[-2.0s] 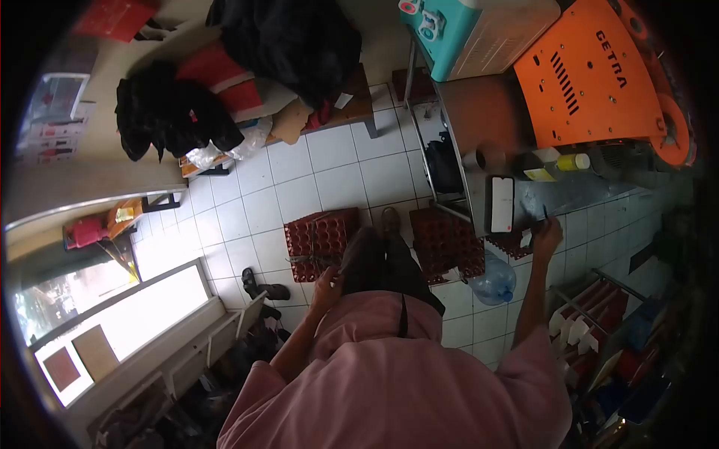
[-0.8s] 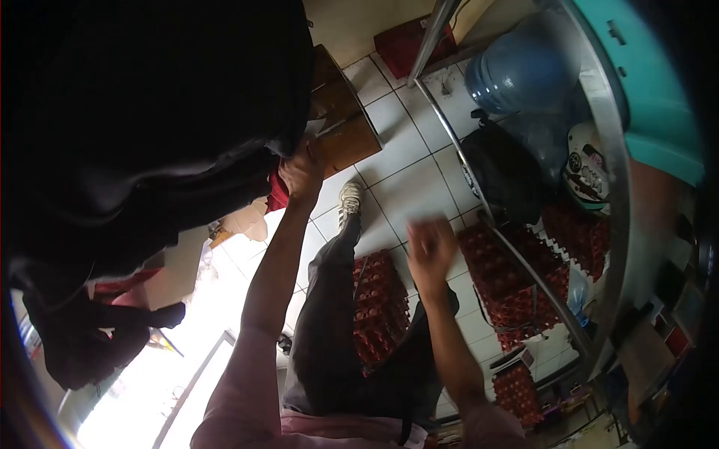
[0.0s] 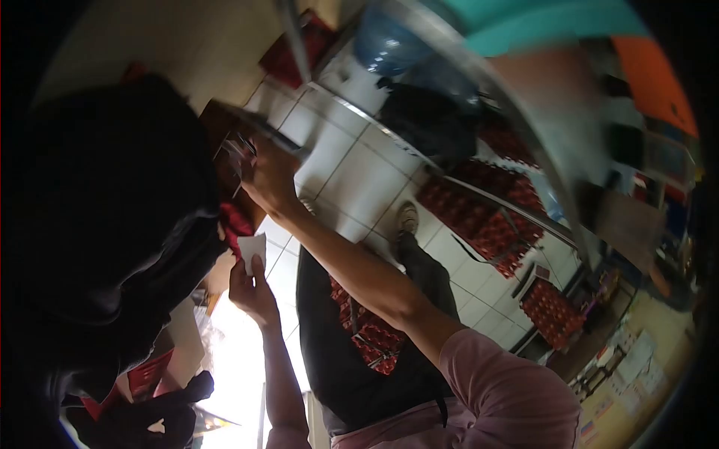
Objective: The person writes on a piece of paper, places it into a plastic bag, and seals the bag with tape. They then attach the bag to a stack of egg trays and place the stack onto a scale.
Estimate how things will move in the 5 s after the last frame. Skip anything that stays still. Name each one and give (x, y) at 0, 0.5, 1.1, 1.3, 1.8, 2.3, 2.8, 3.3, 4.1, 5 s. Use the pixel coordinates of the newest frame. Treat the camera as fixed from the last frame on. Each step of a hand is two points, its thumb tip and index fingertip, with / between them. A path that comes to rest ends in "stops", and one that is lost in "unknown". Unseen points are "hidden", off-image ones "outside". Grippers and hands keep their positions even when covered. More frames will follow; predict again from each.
black pen: (247, 147) (527, 262) (606, 298) (645, 176) (606, 115) (610, 119) (649, 163) (620, 136) (616, 132) (618, 141)
white paper slip: (253, 251) (473, 273) (563, 342) (640, 304) (608, 136) (614, 121) (609, 107) stops
small clear zip bag: (238, 157) (478, 254) (567, 260) (612, 141) (561, 80) (574, 79) (562, 73) stops
left hand: (255, 257)/(249, 255) (437, 266)/(432, 256) (547, 316)/(547, 304) (634, 277)/(630, 229) (587, 113)/(582, 87) (596, 93)/(589, 68) (577, 97)/(581, 83) (574, 105)/(578, 85) (575, 109)/(579, 92) (574, 108)/(578, 92)
right hand: (245, 158)/(250, 145) (495, 276)/(506, 250) (590, 271)/(615, 251) (639, 162)/(655, 149) (595, 123)/(606, 106) (598, 124)/(605, 110) (658, 128)/(634, 120) (604, 90)/(601, 117) (597, 91)/(601, 118) (602, 99)/(604, 126)

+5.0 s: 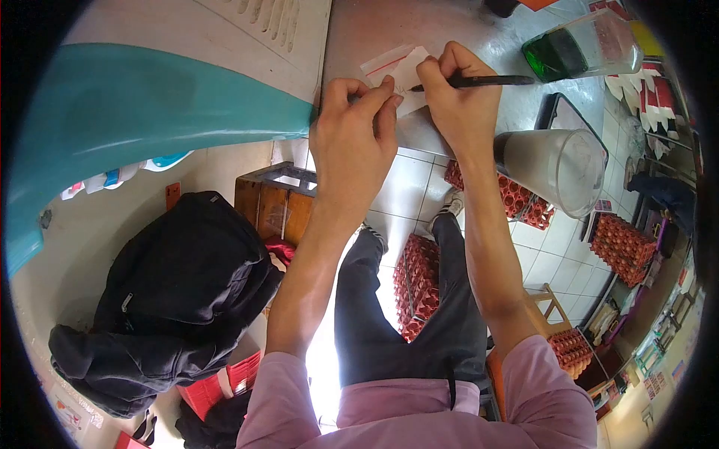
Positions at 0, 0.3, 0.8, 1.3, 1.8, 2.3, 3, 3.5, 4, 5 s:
black pen: (474, 82) (472, 81) (450, 77) (463, 77) (466, 77) (471, 76) (476, 75) (478, 102) (484, 43) (483, 39)
white paper slip: (407, 83) (406, 82) (408, 80) (410, 82) (409, 82) (411, 83) (412, 83) (415, 80) (423, 78) hidden
small clear zip bag: (388, 67) (388, 67) (388, 67) (388, 67) (388, 67) (388, 67) (388, 67) (388, 67) (426, 113) hidden
left hand: (393, 102)/(392, 83) (389, 103)/(388, 82) (400, 103)/(397, 83) (395, 102)/(393, 82) (396, 102)/(395, 79) (395, 102)/(392, 84) (396, 102)/(395, 81) (392, 101)/(389, 73) (397, 98)/(378, 65) unknown
right hand: (425, 62)/(447, 83) (424, 61)/(444, 82) (433, 59)/(453, 78) (426, 55)/(443, 79) (427, 60)/(447, 80) (432, 58)/(452, 78) (440, 59)/(458, 79) (475, 50)/(474, 55) (519, 42)/(509, 27) unknown

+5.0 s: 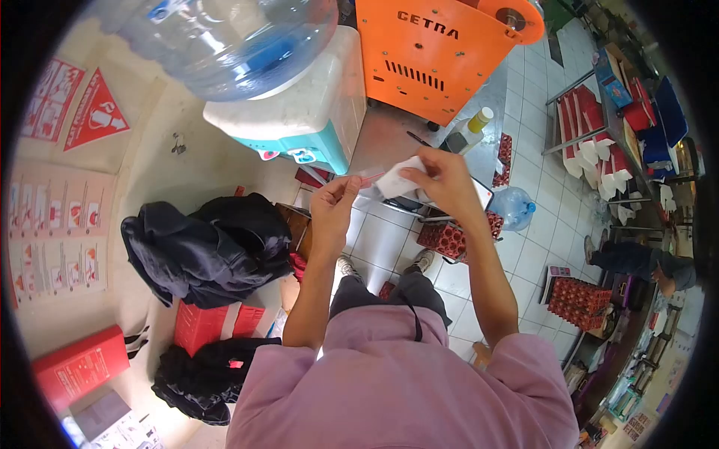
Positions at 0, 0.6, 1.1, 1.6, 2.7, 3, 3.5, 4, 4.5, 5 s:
white paper slip: (400, 178) (465, 254) (547, 255) (547, 228) (545, 237) (542, 237) (546, 237) (542, 232) (540, 233) (555, 252)
small clear zip bag: (370, 182) (443, 242) (534, 235) (534, 211) (533, 226) (530, 225) (531, 226) (529, 221) (527, 217) (530, 257)
left hand: (357, 180)/(364, 177) (448, 238)/(444, 223) (536, 223)/(535, 217) (542, 204)/(538, 196) (540, 216)/(540, 208) (540, 217)/(539, 208) (539, 216)/(540, 206) (536, 212)/(534, 199) (535, 222)/(535, 199) (541, 252)/(555, 241)
right hand: (405, 178)/(415, 173) (462, 278)/(463, 271) (547, 265)/(548, 258) (551, 241)/(552, 233) (548, 243)/(552, 237) (547, 240)/(551, 235) (547, 243)/(548, 235) (543, 239)/(544, 232) (538, 239)/(540, 232) (550, 259)/(553, 250)

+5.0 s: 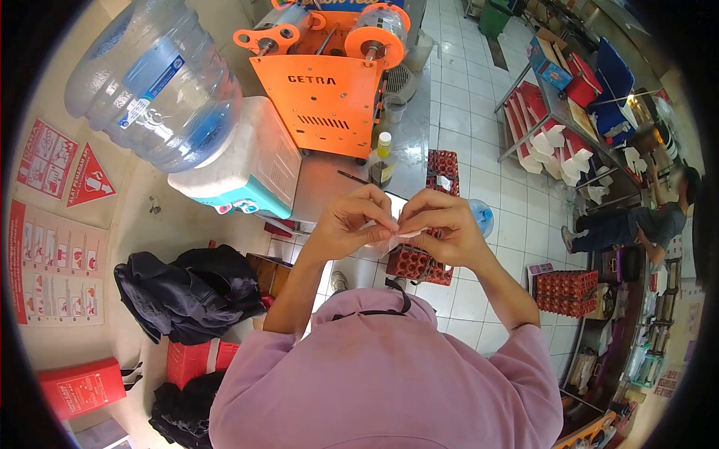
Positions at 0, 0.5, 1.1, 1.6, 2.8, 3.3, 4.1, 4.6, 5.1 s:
white paper slip: (407, 233) (405, 243) (395, 244) (392, 239) (424, 307) (432, 253) (437, 225) (442, 207) (440, 218)
small clear zip bag: (382, 244) (383, 255) (369, 239) (370, 238) (384, 268) (426, 213) (406, 204) (411, 202) (407, 213)
left hand: (390, 236)/(398, 223) (388, 251)/(391, 237) (384, 222)/(378, 216) (382, 221)/(375, 217) (393, 248)/(385, 240) (420, 214)/(413, 172) (389, 194)/(397, 197) (403, 220)/(405, 199) (404, 217)/(406, 201)
right hand: (406, 241)/(400, 231) (403, 250)/(398, 240) (412, 237)/(388, 235) (395, 239)/(382, 237) (425, 293)/(420, 295) (436, 248)/(431, 238) (446, 220)/(447, 209) (434, 212)/(432, 201) (436, 230)/(427, 215)

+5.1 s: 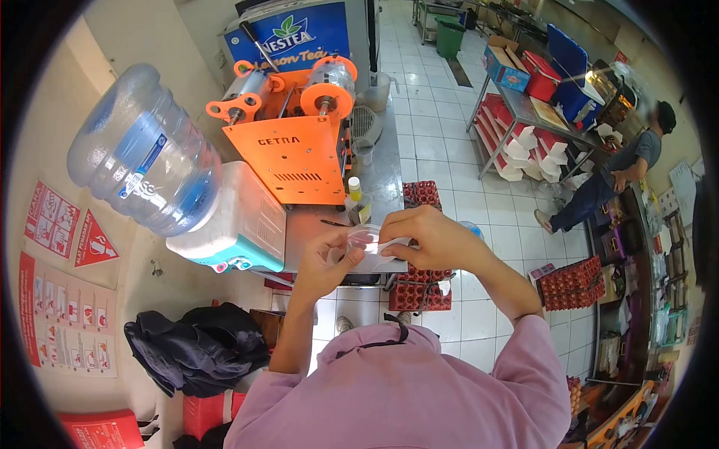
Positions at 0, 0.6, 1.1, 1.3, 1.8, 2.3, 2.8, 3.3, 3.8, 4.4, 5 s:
white paper slip: (394, 244) (413, 211) (377, 226) (377, 229) (370, 232) (379, 234) (383, 239) (386, 222) (382, 223) (385, 229) (375, 230)
small clear zip bag: (366, 246) (370, 239) (367, 252) (368, 250) (366, 248) (373, 246) (374, 245) (374, 223) (372, 221) (379, 226) (375, 232)
left hand: (365, 249)/(366, 235) (366, 244)/(367, 238) (367, 250)/(370, 246) (364, 247)/(368, 243) (361, 241)/(369, 239) (374, 248)/(382, 241) (379, 244)/(388, 236) (370, 227)/(377, 218) (364, 224)/(379, 224) (367, 227)/(384, 229) (367, 222)/(381, 222)
right hand: (393, 255)/(383, 244) (413, 211)/(410, 202) (380, 219)/(380, 210) (374, 224)/(376, 213) (372, 234)/(376, 226) (381, 243)/(381, 223) (377, 252)/(375, 225) (376, 227)/(384, 206) (376, 228)/(381, 206) (380, 237)/(384, 218) (381, 239)/(384, 220)

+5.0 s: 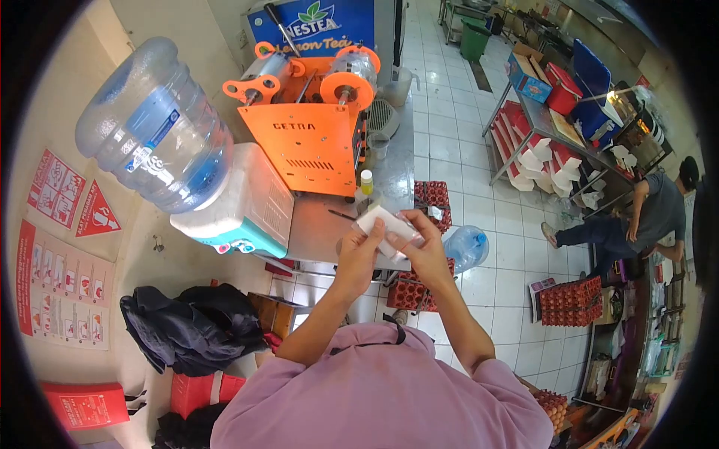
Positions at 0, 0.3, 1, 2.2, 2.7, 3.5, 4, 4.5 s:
white paper slip: (385, 228) (389, 229) (379, 227) (390, 253) (390, 255) (376, 261) (376, 294) (414, 326)
small clear zip bag: (384, 229) (389, 232) (380, 228) (391, 249) (391, 253) (376, 258) (377, 292) (415, 324)
left hand: (378, 218)/(392, 220) (382, 226)/(393, 219) (379, 227)/(380, 220) (384, 231)/(383, 227) (383, 238)/(382, 235) (374, 246)/(373, 241) (368, 282)/(367, 278) (416, 310)/(417, 307)
right hand: (390, 238)/(395, 218) (391, 235)/(397, 216) (402, 234)/(403, 233) (393, 234)/(395, 231) (394, 238)/(396, 236) (386, 245)/(387, 243) (385, 284)/(387, 284) (428, 317)/(428, 317)

